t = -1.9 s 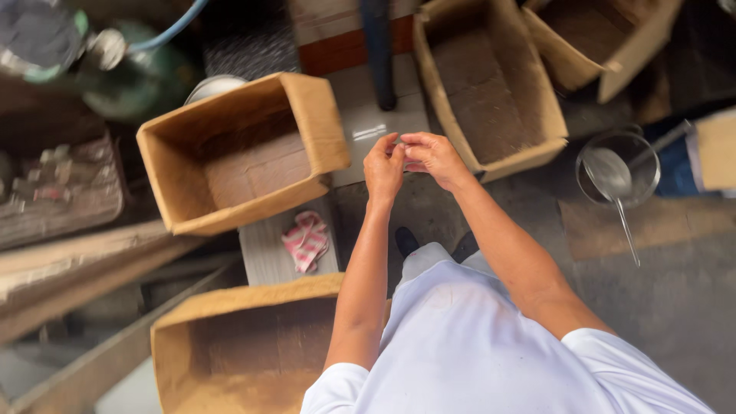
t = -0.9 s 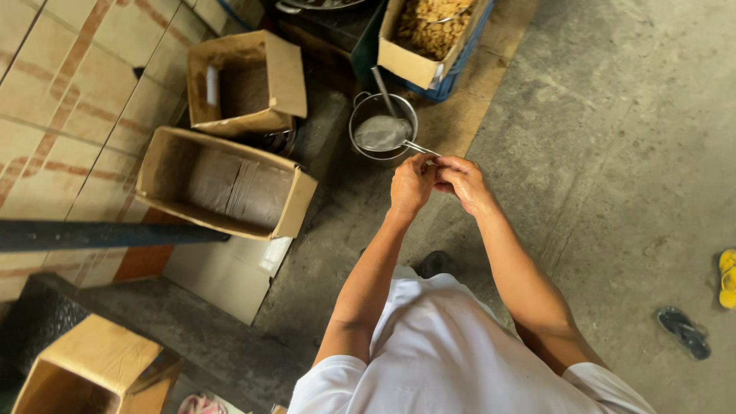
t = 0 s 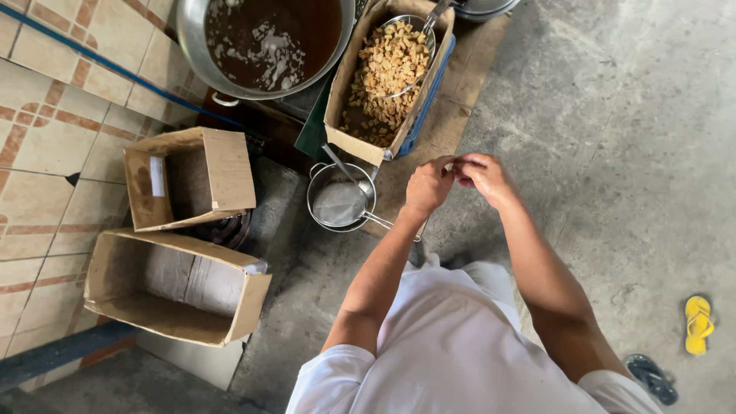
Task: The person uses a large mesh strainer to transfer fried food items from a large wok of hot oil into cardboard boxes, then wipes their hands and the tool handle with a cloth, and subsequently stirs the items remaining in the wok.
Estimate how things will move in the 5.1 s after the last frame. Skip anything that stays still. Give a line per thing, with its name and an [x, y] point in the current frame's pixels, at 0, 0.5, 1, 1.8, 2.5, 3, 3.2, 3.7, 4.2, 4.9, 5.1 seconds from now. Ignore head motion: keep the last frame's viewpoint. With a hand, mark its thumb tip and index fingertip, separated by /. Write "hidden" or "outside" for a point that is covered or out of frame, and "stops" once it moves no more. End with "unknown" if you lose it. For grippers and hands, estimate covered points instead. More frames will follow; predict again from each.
large long-handled wire strainer: [400, 55] [400, 55] [400, 55] [381, 31] [387, 50] [396, 9] outside outside outside outside outside
heap of fried food pieces: [394, 58] [394, 58] [394, 58] [374, 49] [378, 59] [386, 14] outside outside outside outside outside
left hand: [451, 171]/[455, 155] [449, 48]/[443, 33] outside outside outside outside outside outside outside outside outside
right hand: [461, 165]/[454, 161] [452, 46]/[446, 46] outside outside outside outside outside outside outside outside outside

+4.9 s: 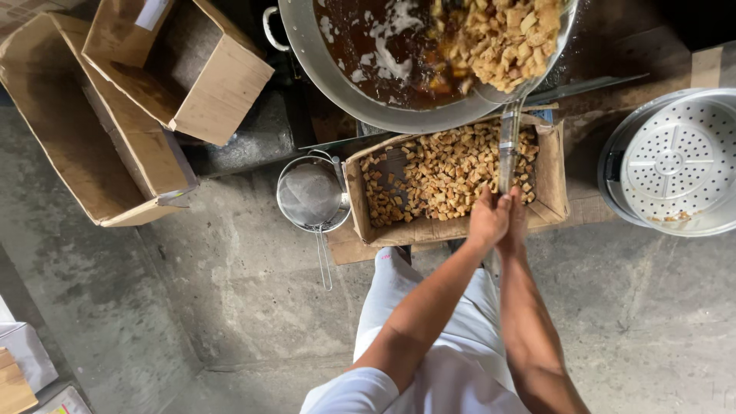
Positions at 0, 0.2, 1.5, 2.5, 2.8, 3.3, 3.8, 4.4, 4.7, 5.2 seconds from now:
large long-handled wire strainer: [523, 60] [535, 45] [369, 42] [372, 43] [372, 43] [381, 51] [370, 37] [367, 39] [362, 39] [372, 45]
handful of fried food pieces: hidden hidden hidden [486, 146] [482, 147] [490, 155] [411, 37] hidden hidden hidden
left hand: [507, 195]/[485, 183] [522, 197]/[505, 183] [387, 158]/[384, 161] [378, 165]/[372, 155] [382, 167]/[373, 155] [382, 172]/[375, 162] [378, 174]/[368, 163] [369, 171]/[359, 161] [368, 169]/[359, 160] [371, 176]/[364, 164]
right hand: [506, 191]/[501, 199] [524, 173]/[522, 188] [490, 146]/[520, 139] [464, 150]/[501, 135] [462, 149]/[499, 136] [490, 148]/[501, 137] [440, 54]/[455, 34] [422, 191]/[453, 157] [429, 202]/[438, 174] [439, 185]/[440, 172]

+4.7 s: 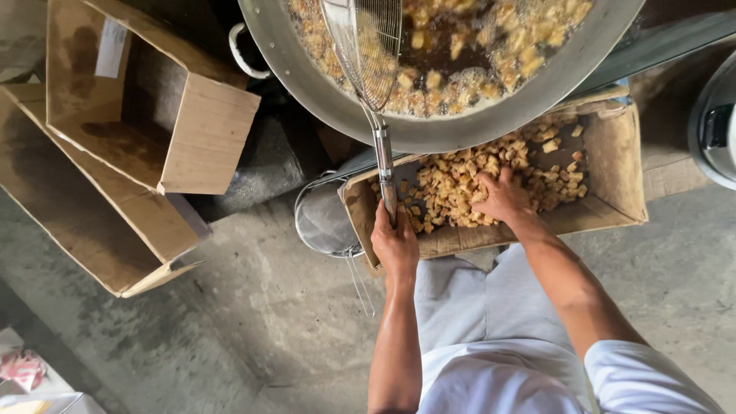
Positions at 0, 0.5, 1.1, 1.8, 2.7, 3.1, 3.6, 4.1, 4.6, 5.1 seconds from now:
large long-handled wire strainer: [366, 55] [380, 60] [374, 62] [367, 42] [373, 48] [396, 47] [376, 57] [367, 48] [356, 41] [351, 44]
handful of fried food pieces: [483, 190] [492, 196] [410, 33] hidden hidden hidden hidden hidden hidden hidden
handful of fried food pieces: hidden hidden hidden hidden [466, 164] [488, 191] [416, 28] hidden hidden hidden
left hand: [401, 206]/[387, 195] [405, 214]/[394, 199] [407, 222]/[397, 209] [403, 212]/[391, 199] [398, 222]/[386, 207] [408, 232]/[393, 215] [403, 241]/[391, 226] [392, 229]/[381, 216] [384, 231]/[373, 215] [383, 235]/[372, 219]
right hand: [475, 210]/[481, 174] [485, 190]/[483, 173] [449, 38]/[453, 15] [512, 106]/[554, 90] [456, 178]/[480, 154] [486, 177]/[473, 168] [444, 89]/[450, 65] [443, 242]/[453, 190] [435, 235]/[439, 198] [443, 224]/[443, 193]

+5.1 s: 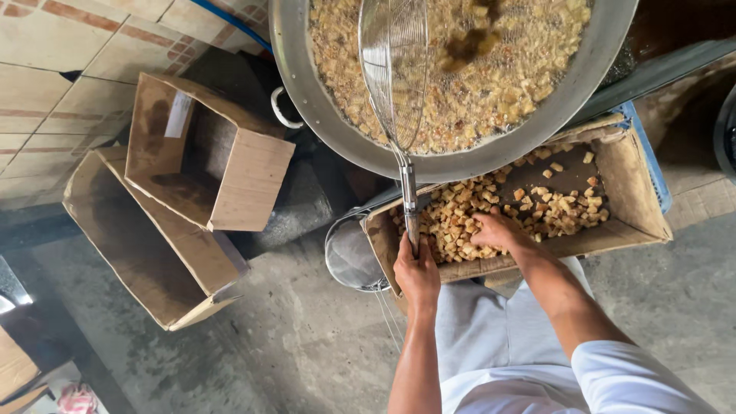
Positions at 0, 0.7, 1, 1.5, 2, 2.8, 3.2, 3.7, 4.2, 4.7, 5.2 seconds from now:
large long-handled wire strainer: [394, 75] [412, 93] [421, 122] [400, 114] [379, 112] [416, 117] [457, 176] [428, 135] [524, 177] [476, 265] [479, 320]
handful of fried food pieces: [478, 233] [483, 171] [460, 40] hidden hidden hidden hidden hidden hidden hidden hidden
handful of fried food pieces: hidden hidden hidden hidden [454, 234] [491, 232] [460, 64] hidden hidden hidden hidden
left hand: [422, 242]/[411, 228] [432, 252]/[420, 238] [437, 255]/[424, 239] [428, 241]/[415, 228] [414, 253]/[403, 240] [432, 268]/[421, 256] [448, 254]/[437, 239] [457, 234]/[448, 225] [545, 242]/[540, 248] [623, 274]/[618, 287] [564, 297]/[561, 295]
right hand: [477, 244]/[476, 214] [487, 156]/[482, 149] [467, 46]/[458, 51] [454, 237]/[450, 190] [444, 257]/[443, 217] [478, 234]/[478, 209] [486, 39]/[480, 36] [511, 279]/[507, 251] [531, 311]/[535, 280] [672, 328]/[674, 302] [727, 305]/[709, 267]

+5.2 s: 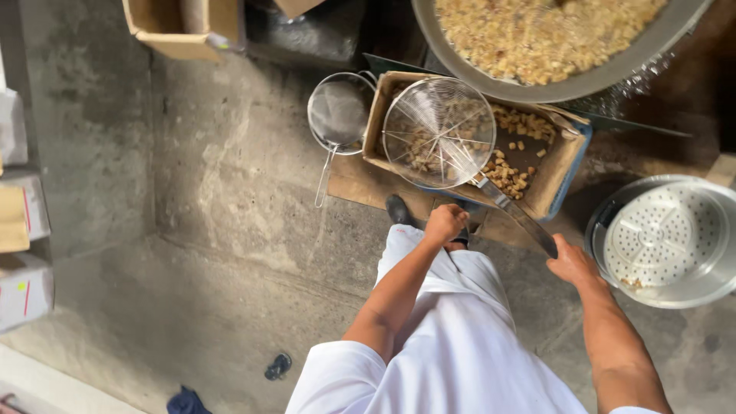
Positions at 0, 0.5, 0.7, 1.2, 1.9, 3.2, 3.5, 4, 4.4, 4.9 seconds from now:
large long-handled wire strainer: [442, 136] [390, 150] stops
pink and white striped cloth: [1, 55] [1, 55] [1, 55] [1, 55] [1, 55] [1, 55] [1, 55] [122, 107] [70, 107] [62, 165]
left hand: [466, 215]/[463, 216] [435, 165]/[431, 158] [395, 151]/[391, 146] [321, 183]/[322, 182] [224, 198]/[228, 196] [59, 102]/[56, 103] [78, 115]/[79, 116] [76, 113]/[76, 115] [57, 124]/[54, 123] [63, 161]/[59, 165]
right hand: [550, 262]/[554, 239] [454, 153]/[457, 131] [412, 136]/[410, 116] [329, 156]/[321, 150] [230, 185]/[227, 184] [54, 94]/[53, 92] [83, 100]/[82, 99] [118, 95]/[115, 93] [63, 99]/[71, 100] [37, 162]/[42, 174]

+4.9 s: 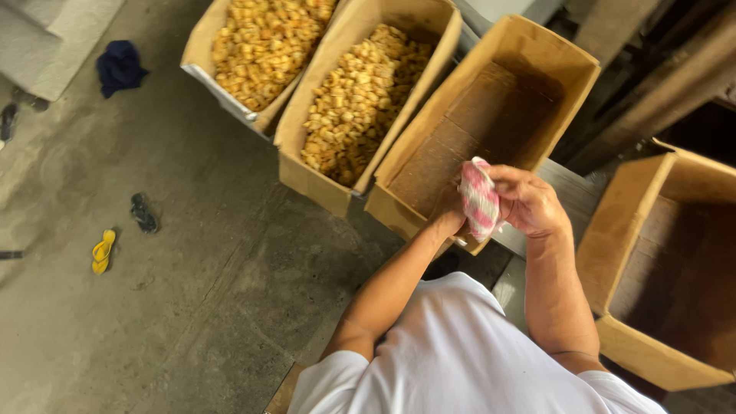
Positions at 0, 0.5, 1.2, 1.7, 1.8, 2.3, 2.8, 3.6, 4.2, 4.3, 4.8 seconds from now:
pink and white striped cloth: [480, 198] [315, 219] [164, 260] [216, 316] [201, 337] outside outside outside outside outside outside
left hand: [487, 184]/[487, 173] [386, 177]/[365, 168] [282, 192]/[232, 215] [263, 230]/[255, 257] [246, 246]/[240, 276] [104, 395]/[127, 379] outside outside outside outside outside
right hand: [507, 188]/[484, 173] [380, 176]/[370, 167] [250, 198]/[238, 225] [252, 237]/[253, 264] [246, 243]/[245, 271] [134, 362]/[148, 380] outside outside outside outside outside

